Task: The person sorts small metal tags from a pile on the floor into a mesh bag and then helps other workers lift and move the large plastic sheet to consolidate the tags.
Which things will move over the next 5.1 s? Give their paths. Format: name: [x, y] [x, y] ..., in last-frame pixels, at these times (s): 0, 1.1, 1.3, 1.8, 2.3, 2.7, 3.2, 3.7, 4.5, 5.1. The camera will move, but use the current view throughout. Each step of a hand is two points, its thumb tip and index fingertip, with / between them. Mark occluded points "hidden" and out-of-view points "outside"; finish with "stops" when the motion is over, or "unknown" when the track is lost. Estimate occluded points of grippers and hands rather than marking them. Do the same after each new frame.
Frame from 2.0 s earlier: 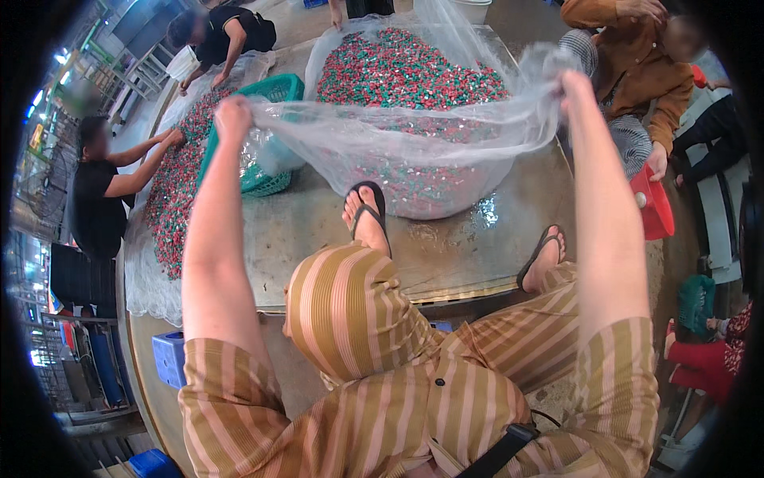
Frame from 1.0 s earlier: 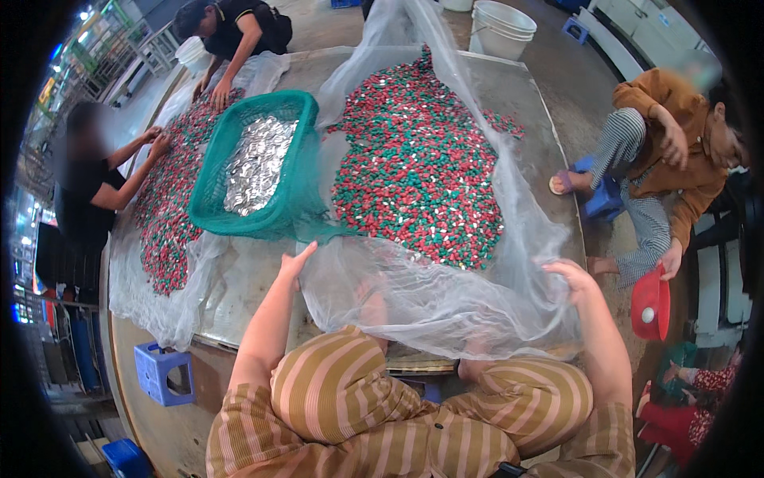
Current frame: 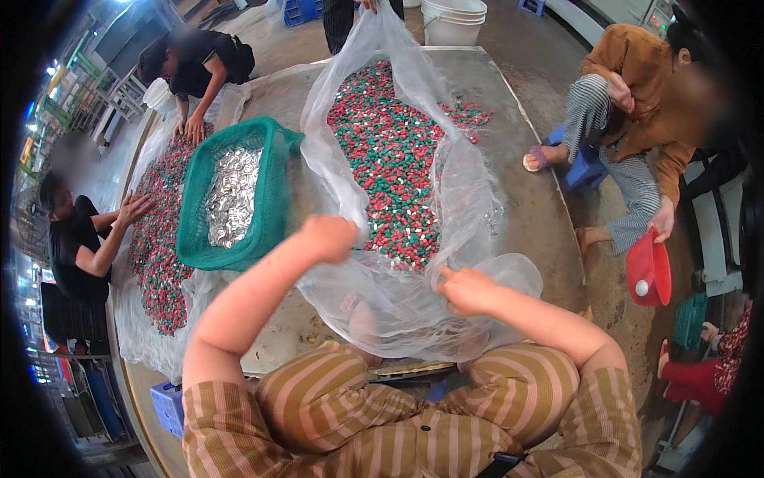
white mesh net holding red and green pellets: [400, 209] [386, 201] [391, 203] [400, 221] [372, 218] [375, 217] [399, 224] [399, 242] [390, 231] [389, 225]
left hand: [346, 248]/[345, 230] [377, 156]/[385, 151] [479, 202]/[481, 187] [395, 211]/[392, 171] [282, 267]/[251, 248] [275, 275]/[263, 266] [290, 270]/[272, 262] [281, 316]/[275, 306] [285, 289]/[275, 291] [225, 311]/[217, 309]
right hand: [458, 301]/[447, 294] [462, 325]/[430, 301] [503, 281]/[474, 242] [482, 273]/[473, 260] [427, 330]/[411, 326] [408, 318]/[409, 313] [555, 235]/[533, 239] [519, 329]/[511, 323] [521, 292]/[515, 290] [553, 235]/[541, 215]

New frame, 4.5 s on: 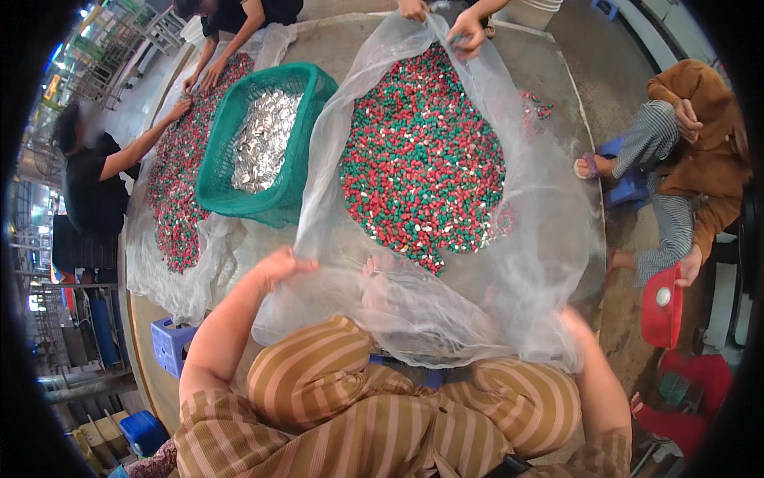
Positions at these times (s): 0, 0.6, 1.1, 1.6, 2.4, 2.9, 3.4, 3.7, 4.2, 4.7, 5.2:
white mesh net holding red and green pellets: [430, 203] [431, 199] [408, 188] [430, 172] [426, 158] stops
left hand: [312, 249]/[300, 247] [244, 265]/[236, 261] [309, 287]/[295, 272] [446, 180]/[447, 146] [561, 173]/[560, 168] [542, 147]/[542, 129] [543, 127]/[546, 126] [519, 134]/[527, 123] [541, 99]/[527, 71] [541, 111]/[538, 106] [499, 106]/[494, 100]
right hand: [548, 307]/[543, 302] [602, 270]/[595, 242] [464, 333]/[461, 320] [472, 352]/[464, 346] [478, 336]/[477, 336] [479, 344]/[478, 342] [480, 341]/[477, 339] [512, 279]/[515, 267] [504, 241]/[496, 228] [503, 243]/[499, 234] [503, 241]/[501, 234]

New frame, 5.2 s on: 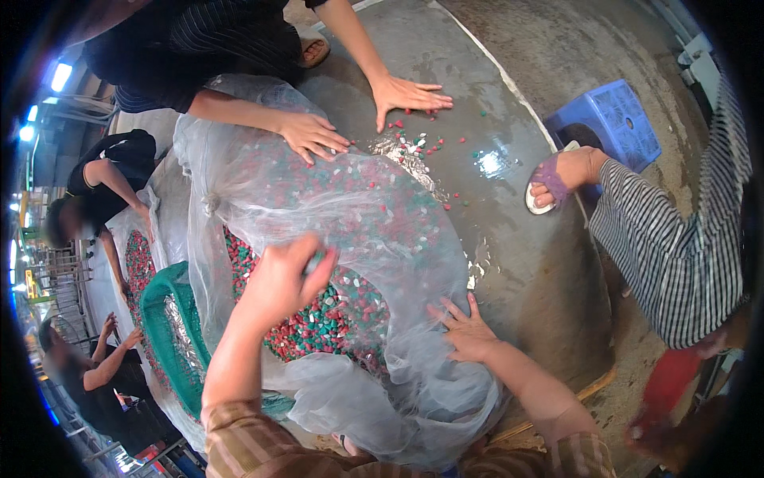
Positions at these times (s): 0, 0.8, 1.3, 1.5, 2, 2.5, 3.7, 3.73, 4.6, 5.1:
left hand: [335, 262]/[324, 253] [406, 203]/[399, 193] [384, 235]/[382, 228] [307, 278]/[300, 265] [437, 228]/[444, 219] [459, 199]/[461, 196] [410, 266]/[408, 260] [395, 282]/[393, 275] [315, 414]/[316, 402] [291, 414]/[263, 421]
right hand: [452, 358]/[448, 345] [451, 356]/[450, 344] [446, 355]/[447, 343] [450, 355]/[450, 342] [448, 354]/[450, 341] [447, 355]/[448, 342] [470, 333]/[451, 286] [472, 331]/[450, 282] [471, 323]/[463, 282] [467, 331]/[462, 289]

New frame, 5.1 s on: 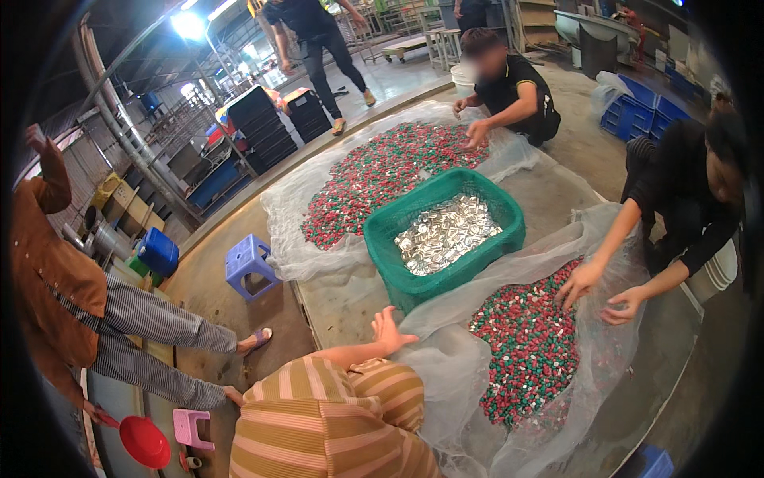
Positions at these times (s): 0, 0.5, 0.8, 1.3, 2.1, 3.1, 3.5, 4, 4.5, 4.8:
white mesh net holding red and green pellets: [531, 347] [530, 346] [529, 351] [519, 354] [532, 352] [539, 316] [560, 312] [582, 310] [584, 307] [589, 305]
left hand: [416, 339]/[393, 309] [430, 367]/[426, 366] [439, 360]/[439, 366] [418, 385]/[417, 387] [341, 360]/[336, 354] [347, 323]/[351, 323] [386, 306]/[379, 319] [420, 342]/[398, 306] [413, 339]/[390, 305] [408, 335]/[383, 302]
right hand: [520, 452]/[544, 438] [514, 459]/[537, 447] [510, 466]/[529, 457] outside outside [597, 460]/[599, 462] [675, 393]/[667, 401] outside outside unknown

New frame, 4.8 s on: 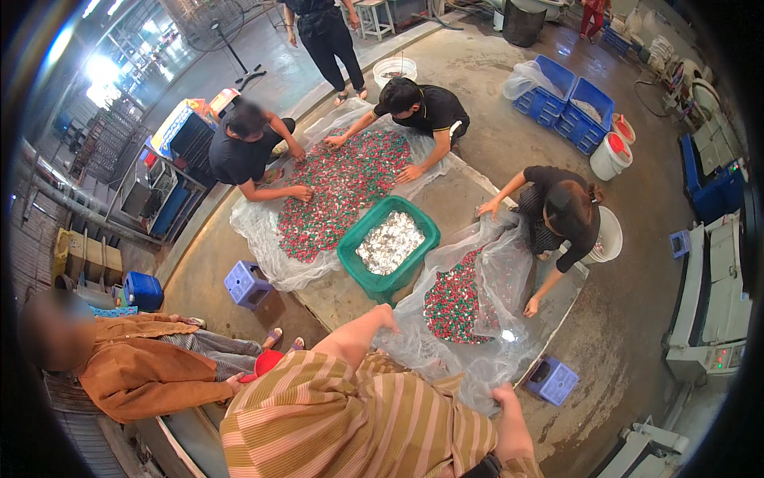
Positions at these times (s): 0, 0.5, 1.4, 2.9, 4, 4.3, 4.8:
white mesh net holding red and green pellets: [463, 311] [463, 307] [475, 307] [485, 305] [517, 292] [505, 302] [517, 295]
left hand: [400, 334]/[384, 320] [397, 333]/[385, 320] [390, 333]/[378, 315] [381, 329]/[371, 320] [414, 249]/[414, 251] [378, 287]/[373, 281] [405, 319]/[401, 312]
right hand: [485, 392]/[494, 385] [482, 395]/[492, 390] [475, 402]/[486, 398] [472, 419]/[476, 420] [563, 380]/[559, 375] [507, 436]/[502, 433] [489, 407]/[491, 404]

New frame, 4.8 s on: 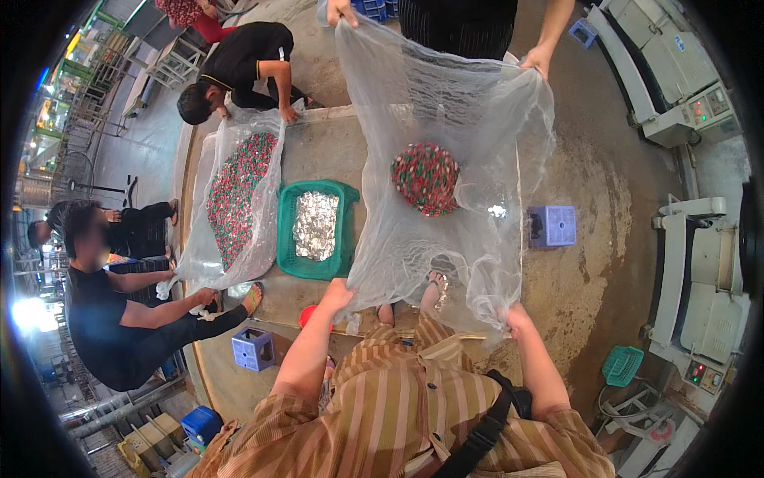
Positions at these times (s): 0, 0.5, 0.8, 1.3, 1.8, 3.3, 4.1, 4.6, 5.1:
white mesh net holding red and green pellets: [436, 191] [437, 194] [440, 208] [431, 223] [428, 237] [427, 231] [427, 227] [422, 212] [458, 198]
left hand: [355, 291]/[350, 287] [359, 289]/[354, 288] [271, 236]/[278, 228] [315, 293]/[317, 290] [298, 311]/[293, 305] [312, 322]/[305, 318] [313, 322]/[304, 321] [324, 309]/[318, 305] [426, 283]/[428, 273]
right hand: [493, 308]/[495, 302] [488, 298]/[485, 297] [616, 314]/[615, 294] [530, 319]/[526, 319] [512, 332]/[513, 327] [510, 328]/[511, 325] [523, 334]/[525, 326] [494, 349]/[505, 346] [505, 311]/[501, 308]

